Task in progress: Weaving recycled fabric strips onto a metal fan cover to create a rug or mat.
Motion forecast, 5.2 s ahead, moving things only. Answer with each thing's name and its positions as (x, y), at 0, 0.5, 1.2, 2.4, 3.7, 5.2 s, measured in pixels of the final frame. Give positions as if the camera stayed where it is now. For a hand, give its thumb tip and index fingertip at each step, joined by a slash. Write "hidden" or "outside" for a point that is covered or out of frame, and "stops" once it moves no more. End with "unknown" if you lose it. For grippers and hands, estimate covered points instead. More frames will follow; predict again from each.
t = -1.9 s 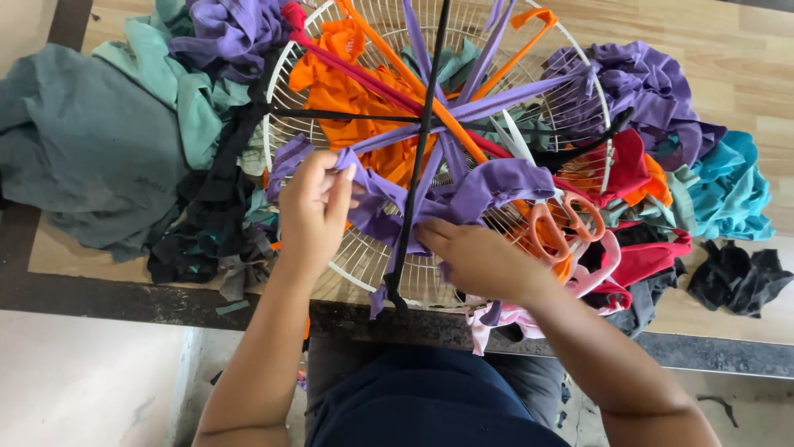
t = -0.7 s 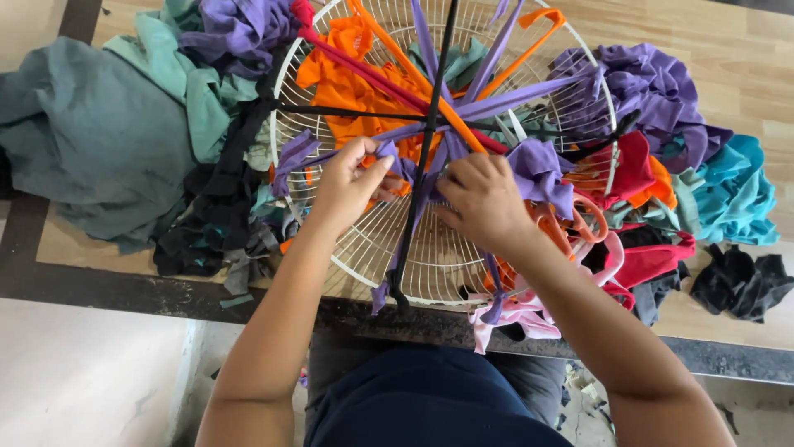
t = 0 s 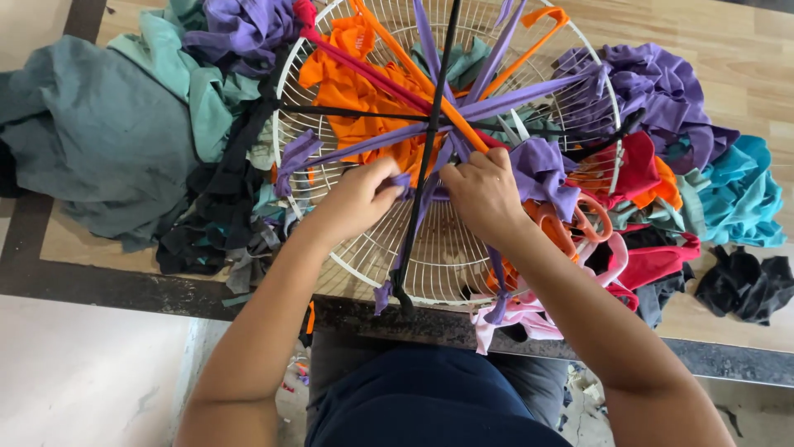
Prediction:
white wire fan cover with tied fabric spokes: (447, 128) (450, 122) (449, 126) (449, 126) (449, 126) (462, 134)
long purple fabric strip: (533, 171) (541, 166) (548, 171) (543, 168) (546, 175) (517, 182)
left hand: (402, 190)/(395, 182) (414, 139)/(412, 129) (414, 142)/(416, 142) (411, 136)/(409, 135) (465, 94)/(459, 86) (460, 152)/(455, 143)
right hand: (454, 185)/(452, 184) (464, 159)/(467, 157) (465, 179)/(467, 159) (462, 167)/(456, 148) (468, 157)/(474, 146) (534, 205)/(518, 177)

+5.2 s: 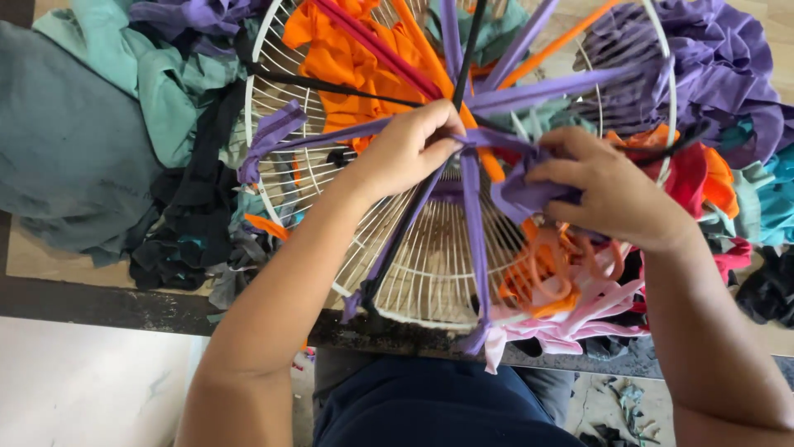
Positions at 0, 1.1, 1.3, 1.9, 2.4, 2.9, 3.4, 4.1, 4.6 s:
white wire fan cover with tied fabric spokes: (462, 127) (454, 152) stops
long purple fabric strip: (527, 184) (520, 215) (515, 218) (534, 227) (543, 223) (553, 216) stops
left hand: (460, 146)/(455, 136) (441, 165)/(445, 156) (433, 167)/(442, 157) (420, 175)/(432, 163) (426, 167)/(434, 157) (432, 161)/(424, 152) (423, 169)/(434, 164) (419, 173)/(432, 168) (434, 186)/(434, 169)
right hand: (547, 210)/(528, 177) (472, 156)/(465, 141) (467, 154)/(468, 142) (454, 169)/(459, 153) (446, 176)/(449, 159) (454, 167)/(452, 157) (446, 174)/(445, 163) (446, 181)/(445, 167) (450, 188)/(451, 174)

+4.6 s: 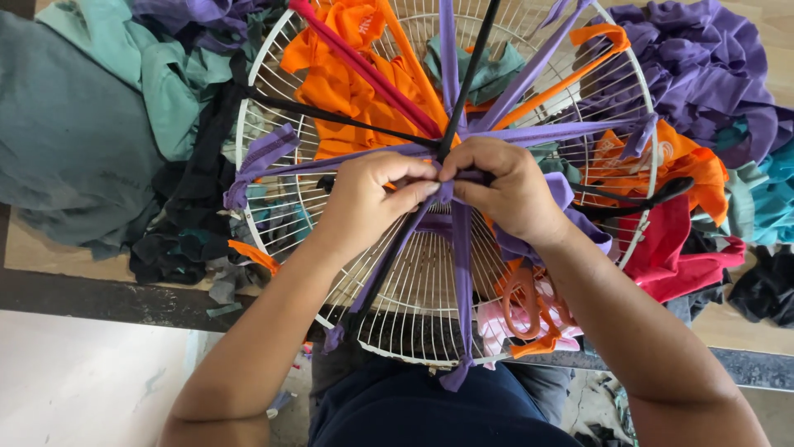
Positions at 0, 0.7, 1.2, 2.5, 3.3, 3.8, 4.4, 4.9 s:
long purple fabric strip: (555, 217) (529, 239) (528, 243) (520, 237) (517, 236) (456, 184) (519, 198) (543, 189)
left hand: (432, 189)/(432, 173) (426, 185)/(419, 175) (417, 182)/(421, 179) (426, 198)/(416, 184) (430, 175)/(415, 180) (204, 45)/(257, 54) (472, 171)/(491, 139) (440, 197)/(465, 148)
right hand: (448, 192)/(449, 177) (454, 199)/(458, 186) (456, 208)/(446, 191) (456, 188)/(451, 173) (453, 183)/(450, 170) (490, 217)/(479, 183) (581, 117)/(560, 139) (628, 166)/(644, 180)

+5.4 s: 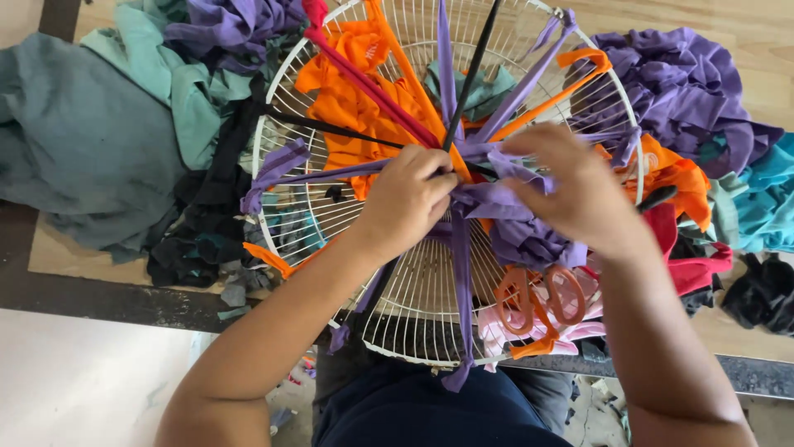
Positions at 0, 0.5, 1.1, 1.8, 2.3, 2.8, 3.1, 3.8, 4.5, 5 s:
long purple fabric strip: (519, 217) (544, 181) (531, 180) (518, 186) (509, 210) (504, 201) (510, 200) (505, 210) (500, 215) (517, 193)
left hand: (446, 198)/(455, 183) (442, 196)/(454, 169) (439, 187)/(435, 182) (456, 184)/(455, 174) (467, 192)/(464, 173) (467, 182)/(462, 171) (464, 182)/(456, 163) (464, 192)/(467, 179) (469, 199)/(465, 186) (468, 203)/(469, 162)
right hand: (501, 184)/(504, 152) (732, 101)/(685, 98) (659, 79)/(637, 109) (567, 131)/(559, 145) (492, 178)/(487, 166) (482, 140)/(475, 148) (517, 141)/(508, 149) (491, 183)/(484, 168) (467, 164)/(476, 160) (559, 126)/(548, 126)

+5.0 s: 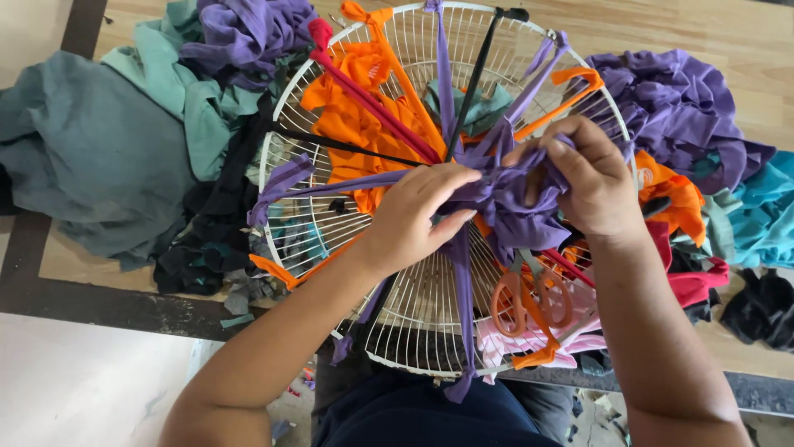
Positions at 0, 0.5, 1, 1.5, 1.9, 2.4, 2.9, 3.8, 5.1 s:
long purple fabric strip: (519, 205) (515, 202) (500, 218) (494, 222) (500, 222) (498, 223) (506, 220) (512, 212) (510, 182)
left hand: (471, 214)/(473, 174) (472, 199)/(473, 180) (465, 208)/(474, 187) (473, 213)/(471, 199) (472, 216)/(474, 202) (474, 224)/(465, 207) (483, 217)/(484, 204) (457, 205)/(459, 189) (494, 198)/(486, 195)
right hand: (559, 141)/(549, 141) (569, 160)/(560, 149) (486, 216)/(486, 193) (491, 209)/(497, 193) (495, 208)/(486, 188) (489, 214)/(492, 200) (494, 182)/(489, 183) (514, 204)/(519, 186) (501, 225)/(512, 214)

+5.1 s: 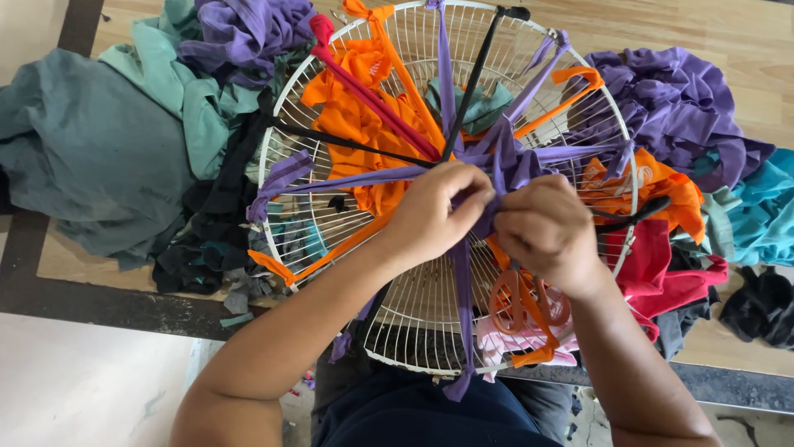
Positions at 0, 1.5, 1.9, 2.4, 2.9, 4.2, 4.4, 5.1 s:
long purple fabric strip: (506, 180) (520, 188) (501, 183) (561, 184) (571, 190) (538, 188) (508, 177) (516, 178)
left hand: (490, 197)/(483, 193) (457, 196)/(455, 181) (483, 207)/(463, 195) (454, 177)/(446, 172) (449, 200)/(448, 166) (453, 207)/(458, 192) (445, 194)/(458, 183) (462, 206)/(465, 186)
right hand: (498, 224)/(508, 213) (578, 184)/(587, 159) (494, 200)/(500, 183) outside/(782, 197) (479, 202)/(483, 189) (656, 140)/(624, 139) (495, 185)/(501, 157) (479, 205)/(485, 191)

